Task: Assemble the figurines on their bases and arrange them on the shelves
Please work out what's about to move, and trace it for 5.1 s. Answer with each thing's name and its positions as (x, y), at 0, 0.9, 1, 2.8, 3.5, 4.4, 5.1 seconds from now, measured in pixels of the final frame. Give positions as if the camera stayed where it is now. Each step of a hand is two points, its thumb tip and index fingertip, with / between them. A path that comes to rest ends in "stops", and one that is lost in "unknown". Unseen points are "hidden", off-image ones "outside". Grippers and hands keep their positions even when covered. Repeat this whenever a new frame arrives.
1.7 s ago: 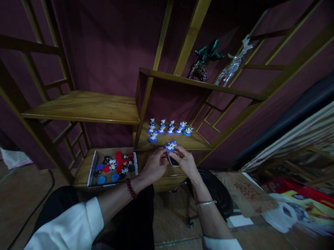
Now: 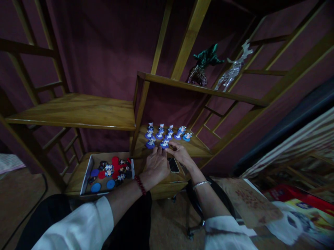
left hand: (168, 161)/(166, 151) (168, 161)/(164, 152) (168, 161)/(164, 152) (160, 172)/(163, 156) (151, 175)/(156, 166) (96, 192)/(99, 185) (93, 189)/(97, 187)
right hand: (165, 149)/(166, 143) (164, 149)/(164, 144) (164, 148)/(164, 144) (170, 152)/(171, 146) (152, 173)/(154, 165) (111, 181)/(107, 179) (112, 179)/(110, 177)

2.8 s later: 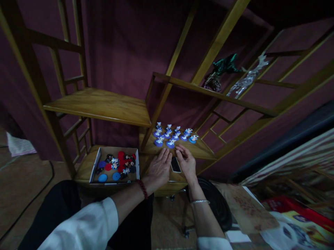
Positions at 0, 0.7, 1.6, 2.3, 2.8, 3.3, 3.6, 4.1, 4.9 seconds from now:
blue and white duck figurine: hidden hidden hidden hidden (126, 170) (126, 171) (125, 170) (121, 168) (117, 172)
left hand: (168, 169)/(171, 154) (159, 171)/(164, 163) (105, 181)/(107, 176) (101, 179)/(104, 178) (102, 180)/(104, 179) (102, 180)/(104, 180) (102, 180)/(104, 179) (102, 180)/(104, 179) (102, 172)/(104, 170)
right hand: (178, 151)/(179, 146) (160, 169)/(162, 162) (117, 173)/(114, 171) (119, 171)/(117, 169) (126, 173)/(126, 168) (125, 171)/(125, 169) (124, 170)/(125, 169) (119, 169)/(120, 166) (116, 174)/(117, 168)

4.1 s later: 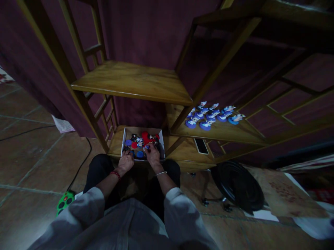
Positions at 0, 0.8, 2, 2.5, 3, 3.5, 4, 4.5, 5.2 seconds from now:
round purple base: (128, 143) (128, 143) hidden hidden hidden (134, 144) (135, 148) (138, 151) (139, 152)
left hand: (132, 157)/(133, 156) (131, 151)/(132, 149) (135, 146)/(133, 143) (133, 144)/(132, 142) unknown

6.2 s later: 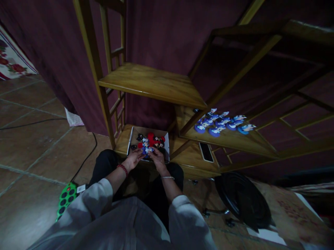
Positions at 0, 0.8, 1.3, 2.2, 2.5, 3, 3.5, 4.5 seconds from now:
blue and white duck figurine: (150, 150) (152, 147) (153, 143) (158, 140) (159, 140) (160, 140) (160, 139) (163, 139)
round purple base: (145, 151) (146, 148) (146, 143) (150, 140) (151, 139) (153, 138) (153, 138) (156, 137)
left hand: (143, 151)/(142, 149) (144, 147)/(143, 147) (144, 142)/(144, 143) (149, 138)/(148, 139) (150, 138)/(150, 137) (151, 140)/(151, 136) (153, 140)/(151, 136) (155, 140)/(154, 136)
right hand: (149, 151)/(149, 148) (150, 149)/(150, 145) (151, 146)/(152, 140) (156, 143)/(158, 138) (157, 142)/(158, 137) (158, 141)/(160, 138) (157, 142)/(160, 135) (160, 142)/(163, 135)

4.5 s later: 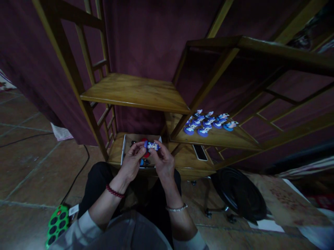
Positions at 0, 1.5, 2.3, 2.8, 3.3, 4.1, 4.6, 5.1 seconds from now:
round purple base: (146, 145) (148, 150) stops
left hand: (145, 148)/(144, 144) (146, 146)/(148, 144) (146, 149)/(147, 149) (145, 149)/(148, 147) (145, 149)/(148, 148) (145, 149)/(147, 150) stops

